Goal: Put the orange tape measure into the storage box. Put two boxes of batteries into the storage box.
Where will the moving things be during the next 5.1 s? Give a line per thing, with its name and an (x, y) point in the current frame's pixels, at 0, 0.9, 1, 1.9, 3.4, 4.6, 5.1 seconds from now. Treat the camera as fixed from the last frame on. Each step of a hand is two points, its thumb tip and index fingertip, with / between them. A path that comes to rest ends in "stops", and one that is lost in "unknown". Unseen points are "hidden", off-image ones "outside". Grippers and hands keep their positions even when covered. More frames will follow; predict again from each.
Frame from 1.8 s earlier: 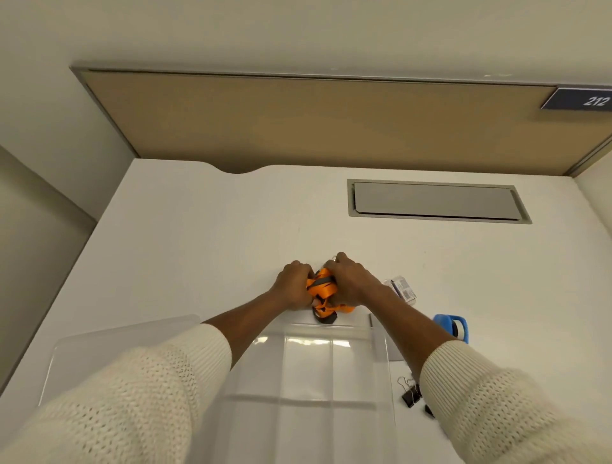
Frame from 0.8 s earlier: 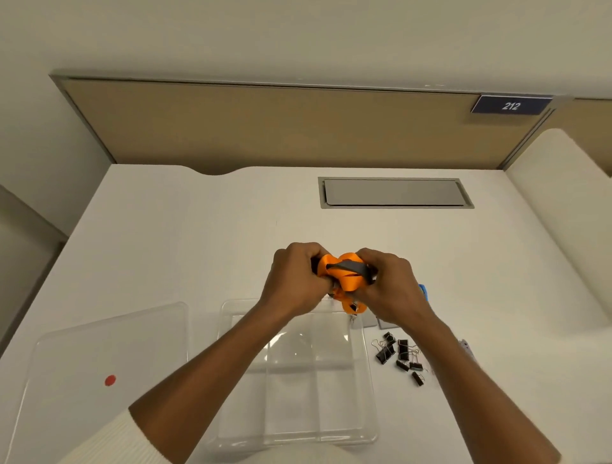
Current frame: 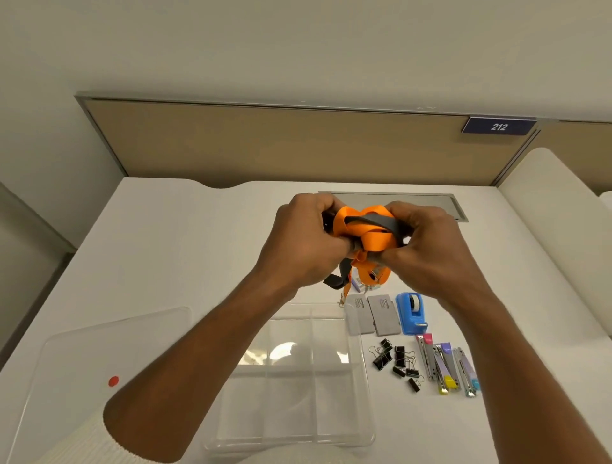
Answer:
orange and black lanyard bundle: (366, 234) (338, 337) (339, 337) (345, 339) (340, 343) (334, 340) (334, 340)
left hand: (356, 240)/(351, 217) (319, 346)/(324, 334) (323, 342)/(325, 324) (331, 335)/(331, 326) (334, 370)/(338, 333) (371, 285)/(358, 261) (365, 282)/(359, 264)
right hand: (360, 250)/(366, 226) (341, 346)/(337, 306) (346, 344)/(346, 314) (360, 344)/(361, 326) (338, 329)/(340, 313) (364, 283)/(363, 256) (366, 286)/(367, 270)

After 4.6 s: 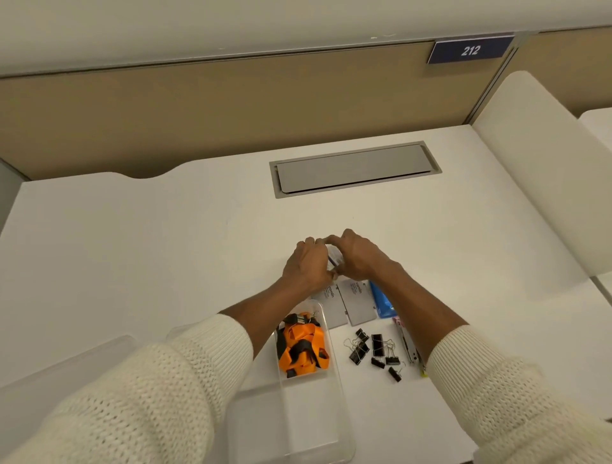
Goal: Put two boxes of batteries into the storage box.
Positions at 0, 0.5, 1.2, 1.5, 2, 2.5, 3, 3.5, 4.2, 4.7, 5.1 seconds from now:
small grey box with barcode: (324, 268) (324, 268) (324, 268) (324, 268) (324, 268) (324, 268) (324, 268) (328, 262) (315, 258) (249, 349) (295, 419)
small grey box with barcode: (334, 256) (335, 257) (347, 240) (341, 238) (338, 241) (337, 243) (334, 242) (339, 256) (337, 259) (313, 302) (322, 414)
left hand: (337, 272)/(321, 245) (332, 268)/(323, 247) (342, 242)/(330, 239) (344, 239)/(339, 241) (337, 243)/(332, 236) (334, 246)/(330, 238) (334, 249)/(329, 241) (335, 271)/(318, 244) (318, 265)/(308, 241) (261, 367)/(252, 335) (305, 432)/(304, 389)
right hand: (331, 270)/(326, 238) (333, 272)/(333, 252) (339, 257)/(344, 227) (339, 254)/(343, 226) (346, 231)/(343, 231) (346, 230)/(342, 233) (339, 241)/(336, 229) (339, 248)/(329, 244) (337, 273)/(329, 247) (306, 322)/(314, 292) (314, 440)/(319, 382)

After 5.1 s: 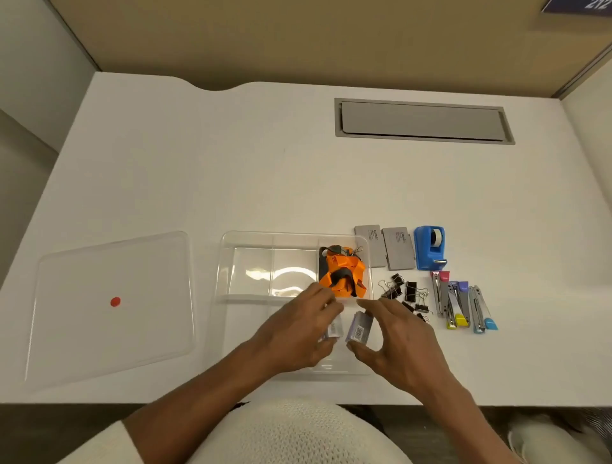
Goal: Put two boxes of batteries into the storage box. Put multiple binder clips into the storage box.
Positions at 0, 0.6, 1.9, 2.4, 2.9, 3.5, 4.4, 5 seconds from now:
small grey box with barcode: (360, 327) (379, 347) (330, 326) hidden hidden hidden (343, 323) (343, 323)
bunch of black binder clips: (393, 288) (393, 288) (393, 288) (393, 288) (398, 294) (404, 301) (346, 277) (345, 279)
bunch of black binder clips: (413, 297) (413, 297) (413, 297) (413, 297) (412, 304) (410, 312) (393, 316) (386, 319)
left hand: (339, 339)/(344, 306) (336, 335)/(351, 311) (259, 312)/(278, 302) (374, 299)/(373, 277) (401, 299)/(413, 277) (403, 297)/(409, 284) (356, 288)/(357, 272) (359, 291)/(358, 274)
right hand: (348, 346)/(358, 304) (363, 362)/(382, 335) (342, 342)/(333, 313) (405, 310)/(429, 284) (398, 314)/(414, 294) (400, 319)/(415, 292) (414, 330)/(423, 302) (374, 330)/(379, 305)

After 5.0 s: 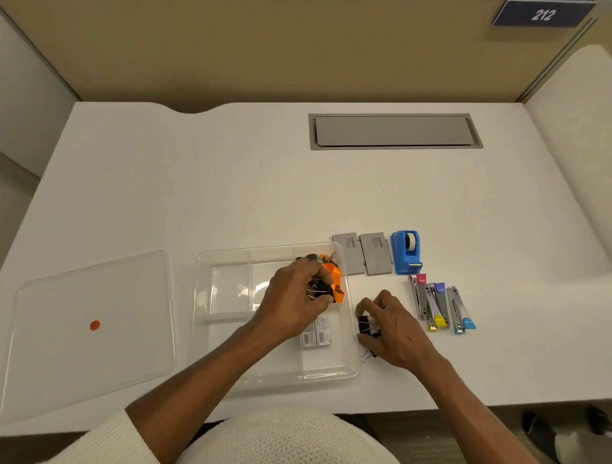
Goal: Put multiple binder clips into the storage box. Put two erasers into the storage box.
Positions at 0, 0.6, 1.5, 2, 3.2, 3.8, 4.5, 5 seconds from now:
bunch of black binder clips: (320, 288) (296, 289) (282, 283) (274, 280) stops
bunch of black binder clips: (366, 325) (380, 314) (279, 294) (280, 299) stops
small black binder clip: (362, 350) (362, 350) (362, 350) (362, 350) (263, 307) hidden hidden hidden
flat grey case: (349, 253) (349, 253) (349, 253) (349, 253) (349, 253) (356, 250) (365, 247) (362, 223)
flat grey case: (376, 253) (376, 253) (376, 253) (376, 253) (376, 253) (376, 253) (384, 238) (383, 213)
left hand: (332, 298)/(331, 282) (308, 299)/(305, 283) (255, 286)/(255, 270) (252, 298)/(246, 300) (245, 300)/(239, 309) (368, 270)/(349, 233) (368, 273)/(356, 230) (377, 252)/(359, 203)
right hand: (354, 337)/(358, 311) (368, 326)/(376, 303) (270, 279)/(273, 267) (367, 334)/(369, 319) (290, 292)/(282, 281) (388, 284)/(383, 236) (386, 268)/(383, 215) (387, 233)/(383, 193)

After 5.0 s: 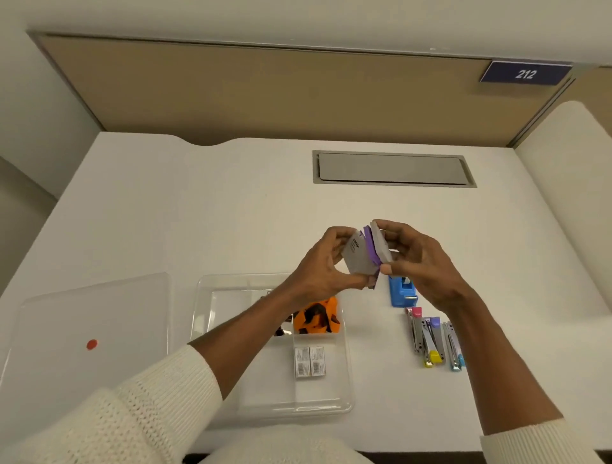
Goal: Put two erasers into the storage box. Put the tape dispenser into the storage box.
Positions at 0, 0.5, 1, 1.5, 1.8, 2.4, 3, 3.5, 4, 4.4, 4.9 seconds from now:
flat grey case: (358, 255) (278, 258) (214, 299) (215, 299) (213, 302) (216, 307) (214, 313) (220, 310) stops
flat grey case: (378, 246) (284, 253) (220, 292) (191, 307) (188, 309) hidden hidden hidden hidden hidden hidden
blue tape dispenser: (403, 291) (403, 291) (403, 291) (403, 291) (403, 291) (403, 291) (403, 291) (403, 291) (404, 282) (377, 271) (272, 351)
left hand: (372, 282)/(356, 235) (284, 281)/(272, 238) (222, 326)/(200, 270) (202, 308)/(200, 291) (195, 306)/(194, 292) (192, 318)/(189, 314) (192, 320)/(186, 322) (305, 290)/(294, 296) (383, 281)/(395, 268) (365, 259)/(371, 249) (259, 334)/(271, 319)
right hand: (380, 265)/(378, 227) (284, 285)/(286, 242) (230, 292)/(229, 287) (195, 319)/(209, 304) (218, 307)/(214, 299) (212, 310)/(228, 281) (237, 332)/(228, 318) (384, 306)/(402, 301) (395, 300)/(413, 301) (365, 288)/(393, 277) (256, 371)/(289, 325)

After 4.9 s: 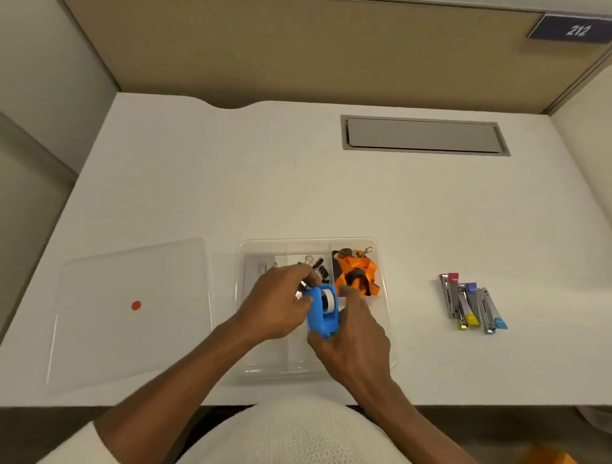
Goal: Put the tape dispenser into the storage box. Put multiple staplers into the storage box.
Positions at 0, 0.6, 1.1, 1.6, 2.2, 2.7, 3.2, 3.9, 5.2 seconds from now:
blue tape dispenser: (323, 310) (303, 325) (310, 322) (310, 322) (310, 322) (310, 322) (310, 322) (310, 322) hidden
bunch of nail clippers, pink and yellow tips: (454, 298) (454, 298) (454, 298) (454, 298) (461, 286) (466, 286) (462, 277) (265, 319) (267, 319)
bunch of nail clippers, purple and blue tips: (485, 308) (485, 308) (485, 308) (485, 308) (472, 301) (479, 298) (487, 301) (342, 303) (286, 329)
left hand: (311, 294)/(321, 281) (245, 329)/(253, 306) (269, 306)/(272, 296) (461, 304)/(430, 285) (495, 325)/(455, 281) (468, 305)/(455, 279) (458, 296)/(449, 274) (268, 335)/(257, 319) (274, 321)/(222, 276)
right hand: (308, 329)/(338, 286) (296, 340)/(316, 316) (334, 316)/(351, 303) (484, 302)/(520, 305) (470, 291)/(484, 297) (481, 305)/(490, 306) (482, 304)/(494, 310) (329, 300)/(342, 289) (268, 334)/(289, 337)

